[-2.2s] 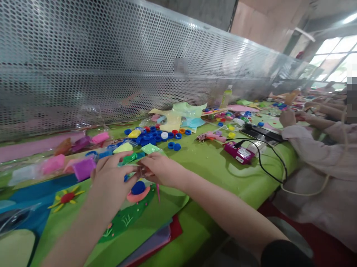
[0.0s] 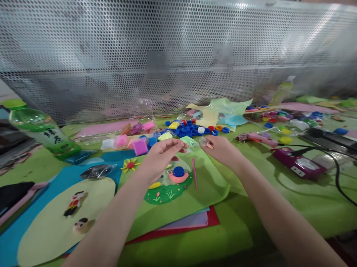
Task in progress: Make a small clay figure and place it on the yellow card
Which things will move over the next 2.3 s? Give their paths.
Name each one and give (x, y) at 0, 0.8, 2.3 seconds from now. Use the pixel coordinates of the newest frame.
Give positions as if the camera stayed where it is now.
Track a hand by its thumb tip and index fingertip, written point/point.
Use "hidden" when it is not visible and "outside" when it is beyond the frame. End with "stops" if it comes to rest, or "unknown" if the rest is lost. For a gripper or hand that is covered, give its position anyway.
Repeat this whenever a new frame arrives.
peach clay in a clear bag: (207, 144) (203, 148) (205, 157)
left hand: (182, 142)/(183, 145) (187, 144)/(186, 152) (184, 142)/(186, 150)
right hand: (201, 147)/(202, 143) (191, 148)/(190, 142) (194, 149)/(191, 151)

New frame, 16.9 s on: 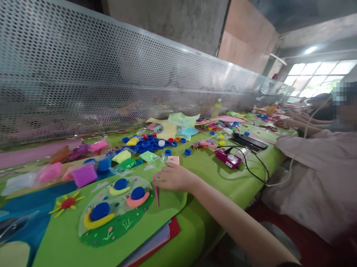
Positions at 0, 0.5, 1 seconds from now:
pink sculpting stick: (157, 193) (157, 177) (158, 176)
right hand: (160, 186)/(155, 181) (156, 182)/(154, 174) (153, 180)/(150, 176)

